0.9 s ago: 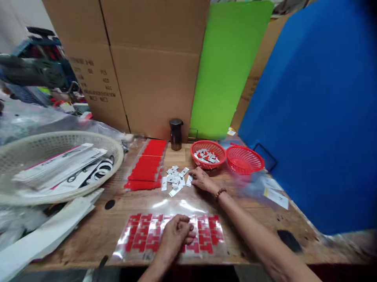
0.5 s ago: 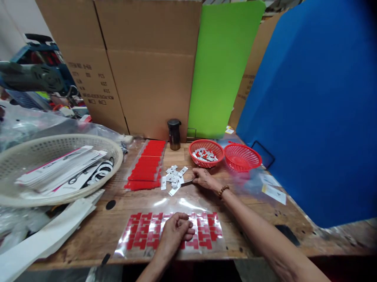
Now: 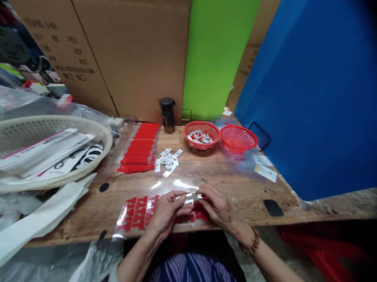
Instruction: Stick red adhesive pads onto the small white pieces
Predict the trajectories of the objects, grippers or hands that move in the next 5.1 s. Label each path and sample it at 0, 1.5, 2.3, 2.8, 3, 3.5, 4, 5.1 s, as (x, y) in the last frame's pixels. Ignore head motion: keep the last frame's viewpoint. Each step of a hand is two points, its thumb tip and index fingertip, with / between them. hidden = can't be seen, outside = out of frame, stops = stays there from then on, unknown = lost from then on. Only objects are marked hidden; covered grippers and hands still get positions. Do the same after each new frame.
small white piece: (191, 197) (197, 184) (199, 182) (198, 181) (198, 181) (198, 182) (193, 205) (195, 209)
red adhesive pad: hidden hidden hidden (207, 194) (208, 196) (212, 197) (201, 206) (201, 210)
clear sheet of red pads: (165, 212) (165, 212) (165, 212) (167, 206) stops
left hand: (187, 196)/(186, 194) (200, 186)/(196, 182) (203, 182)/(198, 180) (201, 184)/(197, 179) (201, 183)/(197, 179) (201, 184)/(198, 180) (195, 209)/(195, 201) (198, 215)/(198, 204)
right hand: (202, 199)/(196, 198) (215, 192)/(211, 193) (212, 190)/(210, 193) (214, 198)/(211, 201) (215, 201)/(211, 205) (219, 200)/(219, 200) (207, 206)/(210, 207) (209, 211)/(207, 211)

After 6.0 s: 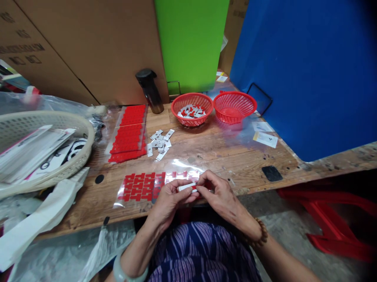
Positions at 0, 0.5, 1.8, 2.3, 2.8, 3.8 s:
small white piece: (188, 187) (185, 186) (186, 187) (185, 187) (183, 186) (177, 190)
red adhesive pad: (194, 189) (191, 187) (192, 188) (192, 188) (191, 187) (183, 193)
left hand: (195, 189)/(192, 182) (193, 188)/(189, 181) (190, 189)/(187, 182) (191, 191)/(188, 184) (189, 189)/(185, 183) (185, 190)/(182, 185)
right hand: (201, 187)/(200, 188) (199, 189)/(197, 192) (199, 185)/(197, 187) (200, 184)/(197, 186) (205, 175)/(201, 178) (182, 188)/(187, 188)

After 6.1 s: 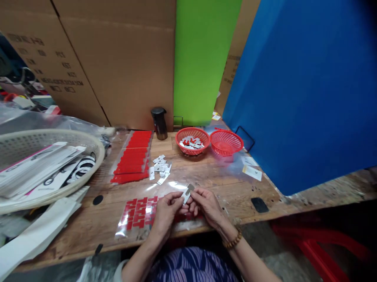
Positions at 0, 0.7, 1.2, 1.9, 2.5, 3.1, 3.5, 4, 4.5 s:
small white piece: (188, 193) (201, 214) (190, 198) (196, 188) (195, 187) (195, 186) (195, 186) (195, 187) (191, 201)
left hand: (187, 196)/(186, 194) (200, 215)/(199, 217) (191, 199)/(190, 201) (200, 188)/(197, 187) (199, 187)/(197, 187) (198, 187)/(196, 188) (198, 187)/(197, 187) (198, 188)/(196, 187) (193, 207)/(193, 198)
right hand: (190, 192)/(189, 200) (206, 217)/(204, 208) (214, 203)/(213, 202) (210, 201)/(208, 202) (210, 201)/(207, 203) (215, 206)/(210, 209) (210, 203)/(207, 206) (216, 206)/(213, 209) (208, 205)/(208, 207)

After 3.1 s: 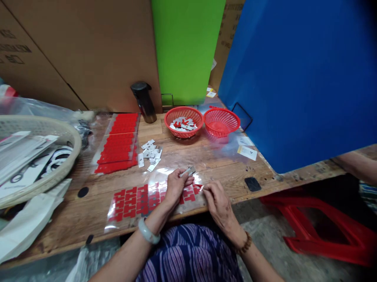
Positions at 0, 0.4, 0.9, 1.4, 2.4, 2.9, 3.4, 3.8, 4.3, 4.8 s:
small white piece: (187, 172) (187, 172) (188, 172) (182, 188) (180, 199) (180, 199) (179, 197) stops
red adhesive pad: (199, 186) (198, 186) (200, 190) (192, 192) (186, 199) stops
left hand: (191, 172)/(189, 173) (191, 172)/(189, 172) (191, 173)/(189, 172) (184, 194)/(185, 184) (183, 206)/(184, 193) (183, 206)/(185, 193) (187, 200)/(184, 194) (186, 196)/(183, 192) (183, 200)/(181, 193) (182, 201)/(181, 193)
right hand: (208, 190)/(203, 193) (203, 187)/(200, 190) (209, 191)/(206, 194) (200, 191)/(200, 193) (194, 199)/(192, 201) (194, 199)/(192, 201) (193, 199)/(191, 202) (191, 198)/(191, 202) (192, 195)/(190, 198) (191, 196)/(189, 198)

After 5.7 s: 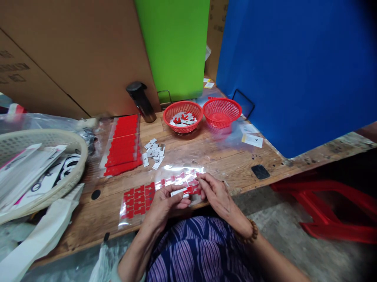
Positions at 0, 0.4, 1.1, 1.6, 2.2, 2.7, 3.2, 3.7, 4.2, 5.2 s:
small white piece: (180, 192) (179, 194) (184, 174) hidden hidden hidden hidden hidden hidden hidden
small white piece: hidden hidden hidden hidden hidden (166, 161) (163, 160) (161, 162) (169, 169) (193, 193)
red adhesive pad: (188, 190) (188, 184) (188, 173) hidden hidden hidden hidden hidden hidden hidden
pile of small white pieces: (154, 153) (154, 153) (154, 153) (154, 153) (149, 152) (170, 146) (175, 144) stops
left hand: (186, 193)/(184, 188) (187, 196)/(185, 191) (171, 182)/(173, 181) (169, 182)/(169, 182) (169, 183)/(171, 182) (169, 183)/(171, 182) (170, 184)/(171, 181) (172, 182)/(171, 181) (177, 177)/(183, 179) (190, 190)/(190, 196)
right hand: (201, 181)/(197, 184) (186, 188)/(187, 193) (184, 176)/(190, 174) (164, 145)/(162, 143) (145, 160)/(140, 154) (169, 150)/(165, 146) (164, 162)/(164, 160) (161, 160)/(162, 160) (182, 182)/(178, 184) (200, 195)/(195, 191)

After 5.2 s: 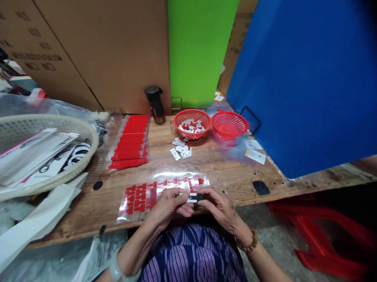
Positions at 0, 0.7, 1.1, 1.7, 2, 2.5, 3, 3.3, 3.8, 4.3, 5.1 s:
small white piece: (195, 197) (180, 182) (180, 173) (182, 171) (181, 171) (181, 171) (181, 171) (182, 170) (183, 181) (179, 199) (180, 200)
red adhesive pad: hidden hidden hidden hidden hidden hidden (192, 179) (190, 181) (199, 182) (184, 200) (185, 200)
left hand: (193, 194)/(192, 200) (181, 182)/(181, 183) (182, 173)/(180, 172) (184, 175)/(182, 170) (185, 174)/(183, 170) (185, 174)/(183, 169) (186, 173)/(183, 169) (185, 174)/(183, 170) (185, 185)/(185, 178) (182, 205)/(183, 194) (185, 205)/(186, 195)
right hand: (202, 200)/(197, 196) (205, 181)/(202, 181) (197, 177)/(195, 178) (198, 177)/(194, 178) (198, 177)/(196, 179) (199, 181)/(198, 185) (197, 179)/(195, 182) (196, 181)/(195, 185) (203, 184)/(206, 185) (191, 199)/(193, 202) (193, 200)/(193, 203)

